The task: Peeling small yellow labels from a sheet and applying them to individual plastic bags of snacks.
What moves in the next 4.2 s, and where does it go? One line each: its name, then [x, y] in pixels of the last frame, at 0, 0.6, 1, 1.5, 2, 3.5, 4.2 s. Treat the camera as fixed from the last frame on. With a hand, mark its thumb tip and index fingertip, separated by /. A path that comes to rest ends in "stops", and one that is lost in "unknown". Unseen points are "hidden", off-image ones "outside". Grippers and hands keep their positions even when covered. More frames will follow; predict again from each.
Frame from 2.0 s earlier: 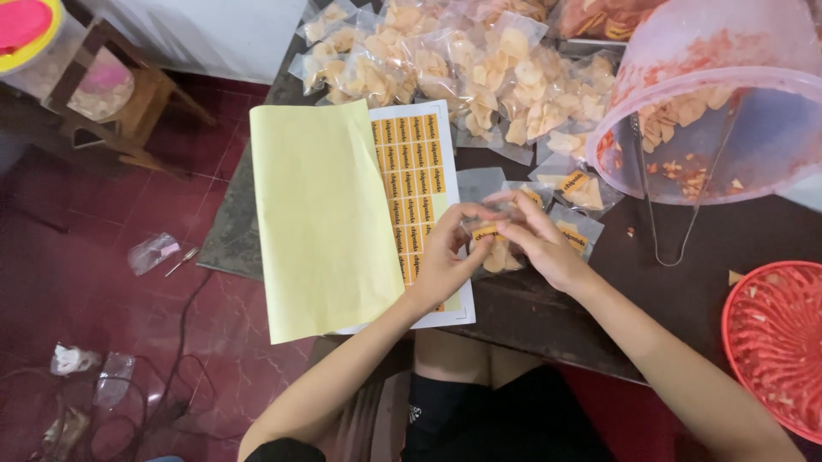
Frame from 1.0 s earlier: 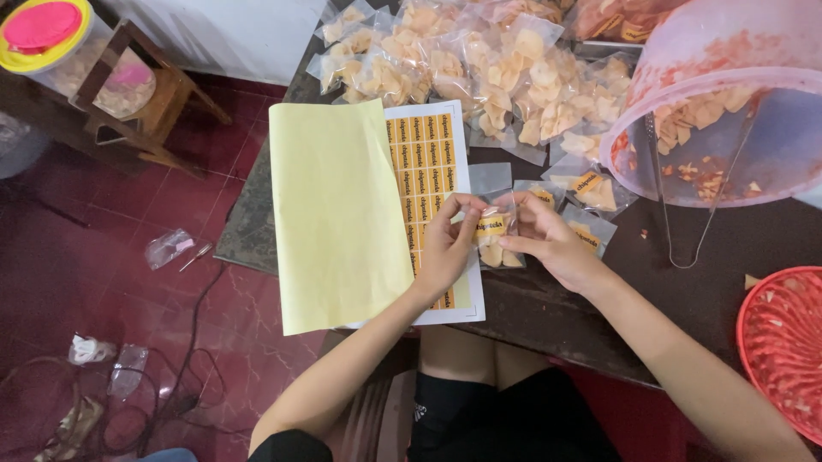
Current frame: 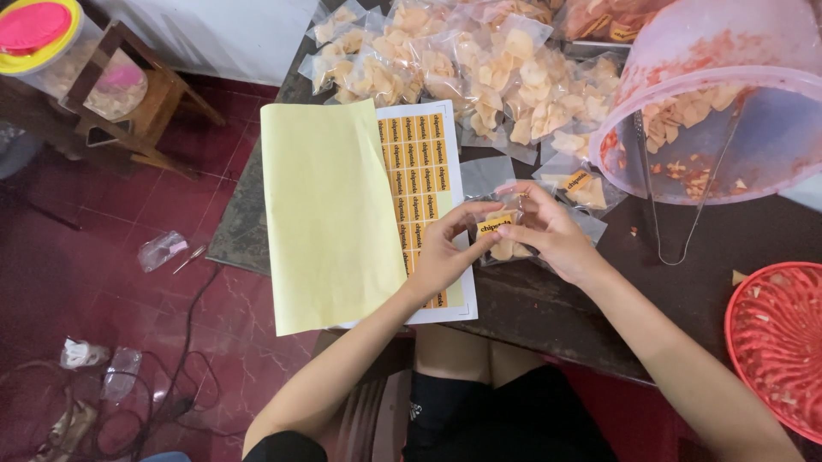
left hand: [506, 234]/[505, 200] [481, 221]/[500, 201] [479, 220]/[499, 198] [490, 228]/[503, 199] [481, 220]/[501, 203] [496, 226]/[490, 210] [486, 220]/[476, 228]
right hand: [496, 232]/[499, 192] [506, 233]/[504, 188] [506, 234]/[503, 191] [511, 223]/[501, 190] [503, 238]/[492, 196] [501, 225]/[499, 191] [504, 222]/[506, 189]

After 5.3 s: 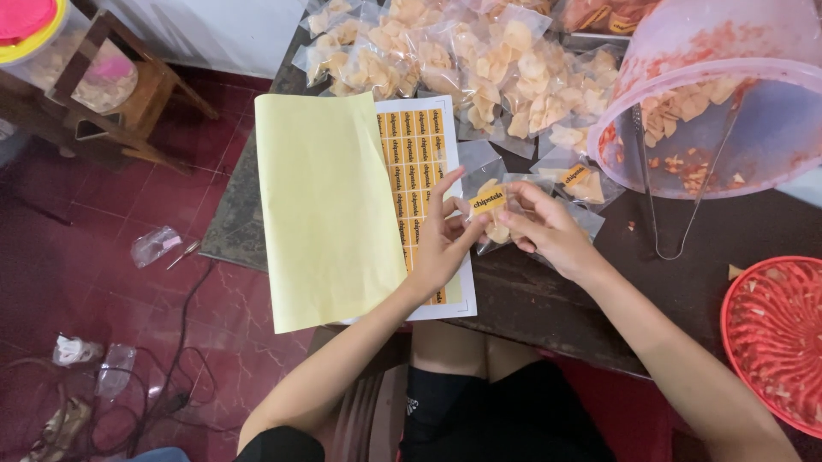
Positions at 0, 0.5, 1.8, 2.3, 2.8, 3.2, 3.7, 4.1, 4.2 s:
small clear bag of chips with yellow label: [492, 212] [488, 214] [488, 220] [493, 218] [489, 219] [489, 224] [494, 227] stops
left hand: [486, 219]/[462, 169] [486, 222]/[424, 171] [474, 208]/[462, 188] [504, 226]/[488, 199] [493, 224]/[473, 224] [489, 218]/[476, 224] [496, 225]/[471, 206] [485, 228]/[443, 185] [485, 229]/[439, 179]
right hand: [501, 215]/[496, 195] [501, 215]/[494, 198] [503, 212]/[494, 228] [501, 212]/[496, 215] [495, 221]/[502, 225] [495, 224]/[506, 231] [496, 214]/[501, 221] stops

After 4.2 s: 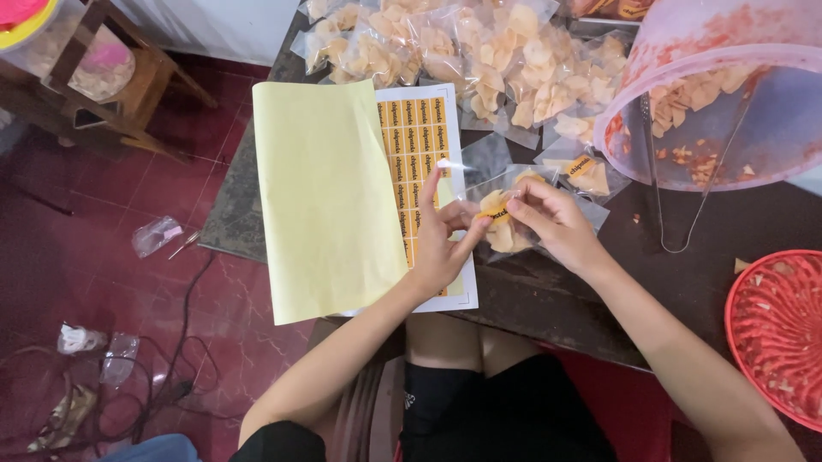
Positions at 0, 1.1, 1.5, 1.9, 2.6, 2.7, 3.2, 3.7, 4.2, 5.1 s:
small clear bag of chips with yellow label: [501, 221] [495, 218] [495, 213] [493, 221] [489, 224] [491, 225] [490, 219] [496, 241] [493, 239] [468, 213]
left hand: [488, 221]/[442, 171] [491, 221]/[477, 172] [495, 222]/[477, 164] [490, 222]/[474, 170] [496, 220]/[479, 165] [499, 224]/[480, 164] [500, 224]/[482, 165] [511, 243]/[521, 198] [509, 238]/[523, 206] [466, 202]/[456, 166]
right hand: [509, 202]/[508, 211] [499, 215]/[507, 219] [499, 214]/[492, 206] [501, 220]/[498, 208] [502, 223]/[499, 218] [510, 219]/[500, 219] [507, 214]/[503, 214] [510, 203]/[516, 176] [512, 205]/[511, 202] [516, 199]/[501, 180]

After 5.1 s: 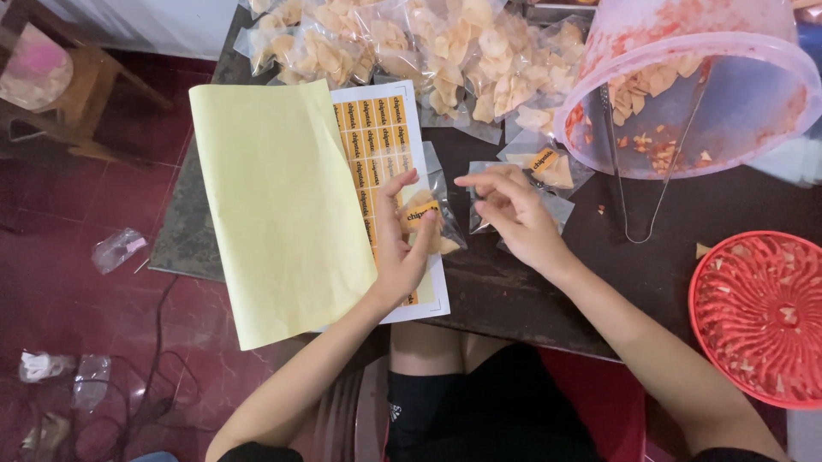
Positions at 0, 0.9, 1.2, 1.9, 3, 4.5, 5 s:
small clear bag of chips with yellow label: [428, 221] [441, 222] [419, 215] [447, 229] [462, 181] stops
left hand: [424, 211]/[410, 173] [441, 222]/[421, 169] [418, 211]/[386, 162] [450, 221]/[438, 167] [436, 211]/[422, 163] [503, 289]/[518, 239] [475, 248]/[489, 196]
right hand: [476, 203]/[459, 184] [458, 220]/[453, 196] [471, 206]/[461, 203] [467, 213]/[460, 199] [487, 191]/[494, 142] [557, 153]/[493, 130] [575, 151]/[486, 138]

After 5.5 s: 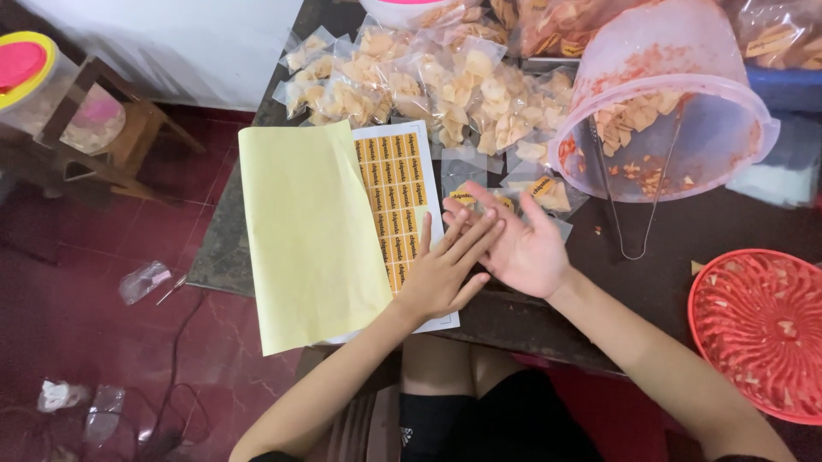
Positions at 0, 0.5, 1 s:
left hand: [492, 277]/[503, 227] [490, 268]/[501, 224] [481, 259]/[488, 217]
right hand: [526, 191]/[469, 181] [577, 163]/[535, 146] [530, 187]/[491, 173]

